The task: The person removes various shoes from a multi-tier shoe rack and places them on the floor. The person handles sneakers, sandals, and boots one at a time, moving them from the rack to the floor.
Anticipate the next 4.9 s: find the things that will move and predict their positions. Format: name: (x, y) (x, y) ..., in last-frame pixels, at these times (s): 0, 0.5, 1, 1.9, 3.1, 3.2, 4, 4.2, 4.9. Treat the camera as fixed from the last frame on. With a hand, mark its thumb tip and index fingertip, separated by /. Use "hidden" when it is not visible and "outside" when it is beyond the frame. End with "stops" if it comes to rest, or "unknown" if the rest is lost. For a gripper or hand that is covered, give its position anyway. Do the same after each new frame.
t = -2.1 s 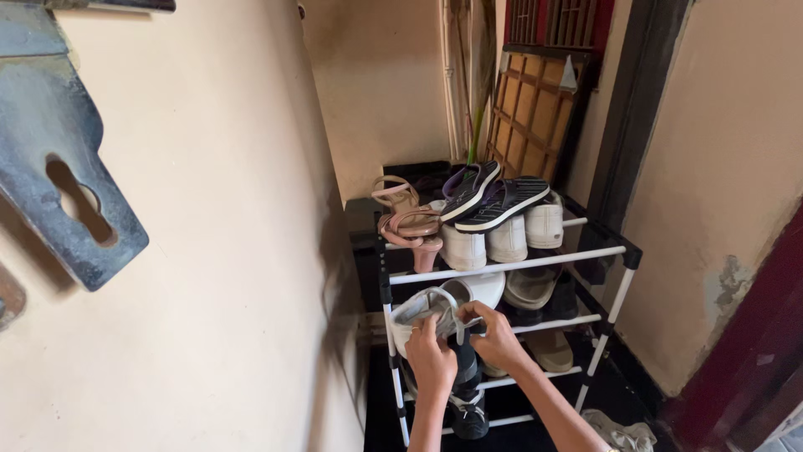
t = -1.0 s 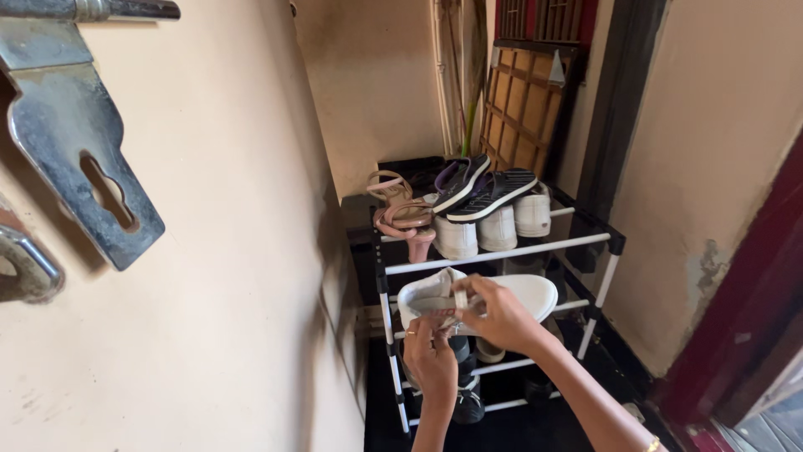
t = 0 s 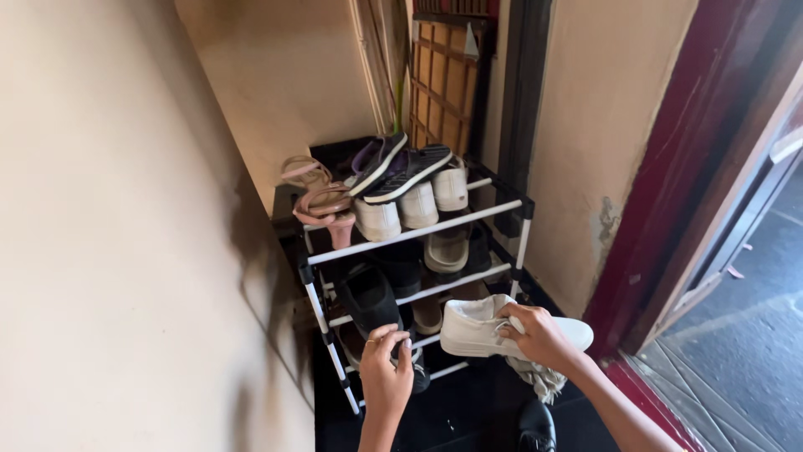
white strap shoe: (508, 330) (504, 381) (488, 407) (414, 421) stops
black slip-on shoe: (370, 299) (370, 299) (370, 299) (370, 299) (402, 369) (416, 396) (494, 392) (492, 395) (480, 408)
left hand: (407, 342)/(405, 338) (408, 345)/(407, 342) (387, 343)/(385, 342) (378, 347)/(373, 345) (406, 343)/(402, 342) (404, 343)/(399, 341) (390, 341)/(386, 339) stops
right hand: (499, 333)/(499, 316) (499, 381)/(498, 368) (492, 413)/(482, 404) (423, 357)/(422, 339) (453, 423)/(445, 403) (462, 439)/(455, 414) (492, 409)/(487, 405) (467, 403)/(464, 399) (464, 257)/(461, 268)

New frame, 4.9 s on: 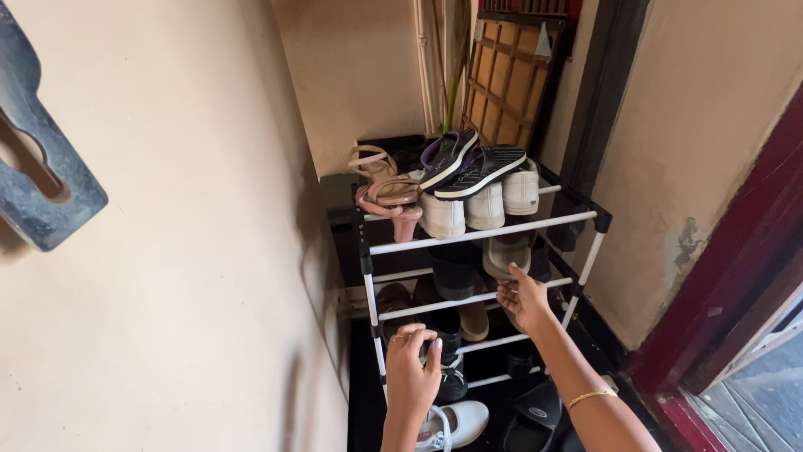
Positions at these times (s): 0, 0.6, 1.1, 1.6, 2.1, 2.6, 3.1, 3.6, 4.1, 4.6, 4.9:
brown slide sandal: (506, 255) (527, 285) (609, 393) (597, 393) (575, 401) (564, 409) stops
black slip-on shoe: (454, 272) (454, 272) (454, 272) (454, 272) (454, 272) (454, 272) (450, 272) (452, 279) (502, 324) (591, 403) (635, 421)
left hand: (438, 341)/(434, 337) (453, 343)/(448, 339) (477, 344)/(472, 340) (471, 346)/(466, 343) (464, 349)/(457, 344) (458, 346)/(452, 342) (454, 343)/(448, 340) (451, 345)/(446, 341) (472, 351)/(467, 349) (490, 358)/(485, 352) (485, 357)/(480, 353)
right hand: (513, 264)/(508, 275) (574, 324)/(570, 329) (661, 385)/(656, 392) (608, 418)/(599, 425) (569, 424)/(563, 434) (523, 362)/(530, 350) (454, 299)/(455, 254) (459, 302)/(459, 271) (539, 374)/(532, 332) (605, 434)/(598, 382) (633, 435)/(637, 399)

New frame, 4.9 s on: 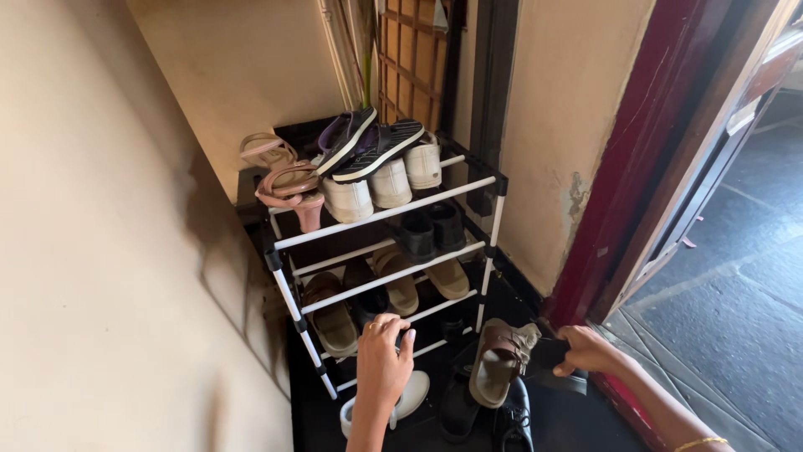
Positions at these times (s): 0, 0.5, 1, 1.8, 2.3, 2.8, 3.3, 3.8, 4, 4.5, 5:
brown slide sandal: (329, 314) (329, 314) (329, 314) (329, 314) (335, 312) (333, 318) (366, 365) (517, 390) (556, 367) (567, 331) (572, 366)
left hand: (412, 331)/(407, 329) (408, 332)/(403, 330) (397, 333)/(395, 333) (315, 327)/(321, 332) (306, 325)/(314, 332) (312, 326)/(319, 331) (323, 322)/(327, 325) (344, 321)/(350, 322) (349, 326)/(355, 331) (360, 320)/(363, 327) (374, 315)/(376, 319)
right hand: (559, 374)/(560, 341) (562, 398)/(565, 369) (527, 357)/(523, 340) (417, 358)/(414, 345) (364, 337)/(372, 347) (362, 334)/(364, 347) (414, 361)/(419, 363) (542, 345)/(543, 352) (573, 334)/(577, 346) (565, 332)/(561, 336) (538, 370)/(536, 376)

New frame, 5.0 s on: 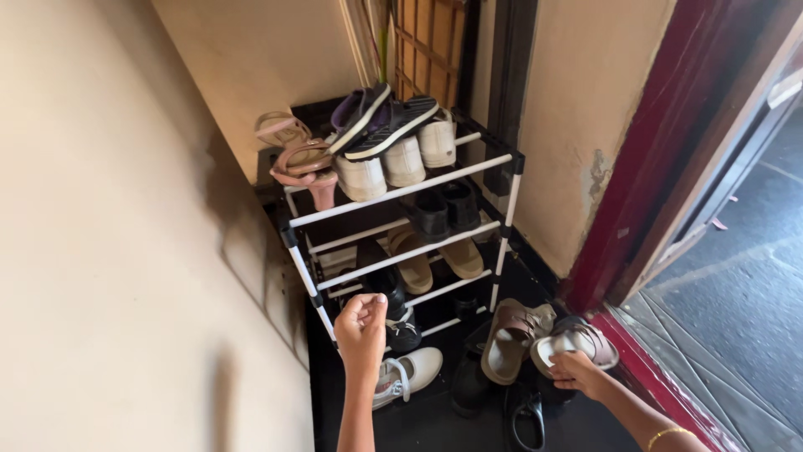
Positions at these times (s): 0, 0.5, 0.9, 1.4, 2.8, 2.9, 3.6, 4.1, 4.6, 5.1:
brown slide sandal: (575, 349) (556, 354) stops
pair of black and purple flip-flops: (379, 123) (379, 123) (379, 123) (379, 123) (496, 195) (517, 209) (567, 279) (555, 275) (510, 344) (485, 356)
left hand: (382, 297)/(384, 301) (368, 299)/(372, 304) (357, 295)/(364, 299) (357, 294)/(364, 297) (382, 298)/(387, 304) (386, 297)/(390, 303) (396, 290)/(400, 296) (397, 291)/(401, 297) (391, 296)/(395, 301) (384, 296)/(389, 302)
right hand: (548, 354)/(546, 360) (512, 352)/(507, 354) (456, 309)/(453, 306) (383, 173)/(350, 131) (542, 251)/(571, 210) (558, 260)/(588, 222) (572, 308)/(586, 286) (562, 310)/(573, 293) (523, 383)/(506, 364) (502, 386)/(497, 364)

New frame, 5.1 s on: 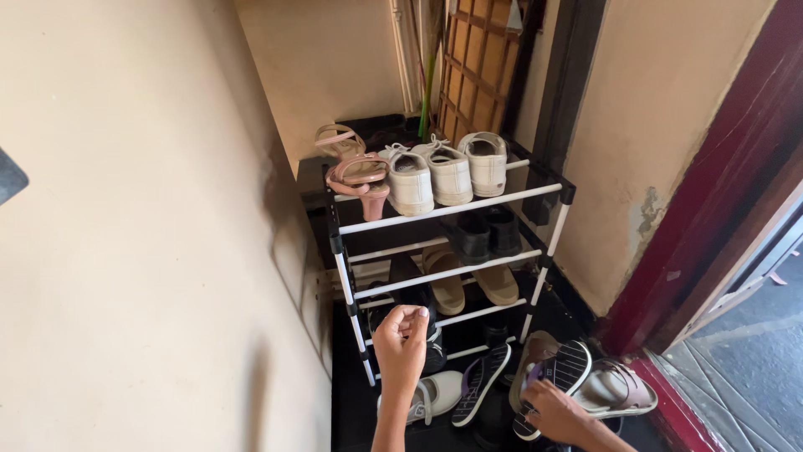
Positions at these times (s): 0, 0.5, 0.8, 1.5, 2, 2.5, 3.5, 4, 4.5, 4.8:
black lace-up shoe: (469, 237) (469, 237) (469, 237) (472, 236) (455, 251) (452, 258) (480, 298) (637, 339) (679, 374) (678, 378)
left hand: (425, 308)/(429, 315) (420, 303)/(423, 308) (409, 300)/(414, 304) (399, 302)/(403, 306) (401, 301)/(406, 306) (408, 304)/(412, 308) (405, 305)/(408, 307) (434, 305)/(437, 308) (452, 310)/(451, 314) (454, 311)/(453, 314)
right hand: (527, 418)/(523, 395) (500, 304)/(504, 277) (487, 267)/(484, 231) (486, 259)/(491, 233) (474, 281)/(481, 249) (466, 286)/(476, 256) (504, 349)/(506, 317) (647, 355)/(646, 333) (670, 375)/(688, 367) (621, 385)/(623, 361)

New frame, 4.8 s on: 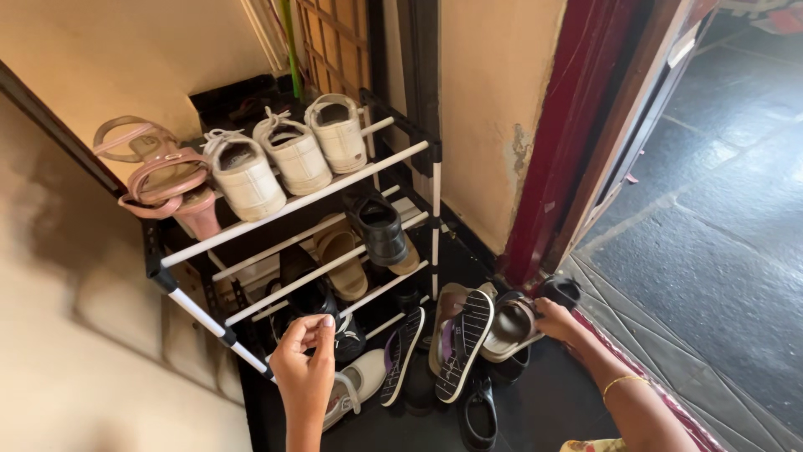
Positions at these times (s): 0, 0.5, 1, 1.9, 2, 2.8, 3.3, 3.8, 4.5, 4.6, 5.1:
black lace-up shoe: (378, 226) (378, 226) (371, 222) (522, 310) (546, 305) (562, 298) stops
white lace-up sneaker: (295, 154) (295, 154) (295, 154) (295, 154) (295, 154) (295, 154) (295, 154) (295, 154) (297, 146) (300, 145) (287, 130)
left hand: (328, 318)/(330, 320) (322, 313)/(327, 314) (311, 312)/(317, 315) (350, 314)/(352, 317) (350, 315)/(352, 316) (348, 318)/(349, 320) (329, 317)/(333, 321) (304, 318)/(311, 321) (286, 316)/(294, 319) (283, 316)/(290, 320) (278, 318)/(286, 320)
right hand: (528, 320)/(527, 297) (466, 296)/(462, 282) (380, 255)/(379, 211) (529, 293)/(540, 280) (563, 288)/(568, 287) (543, 320)/(535, 316) (494, 329)/(483, 321) (396, 274)/(389, 253) (315, 169)/(300, 143) (323, 166)/(307, 140) (321, 178)/(321, 146)

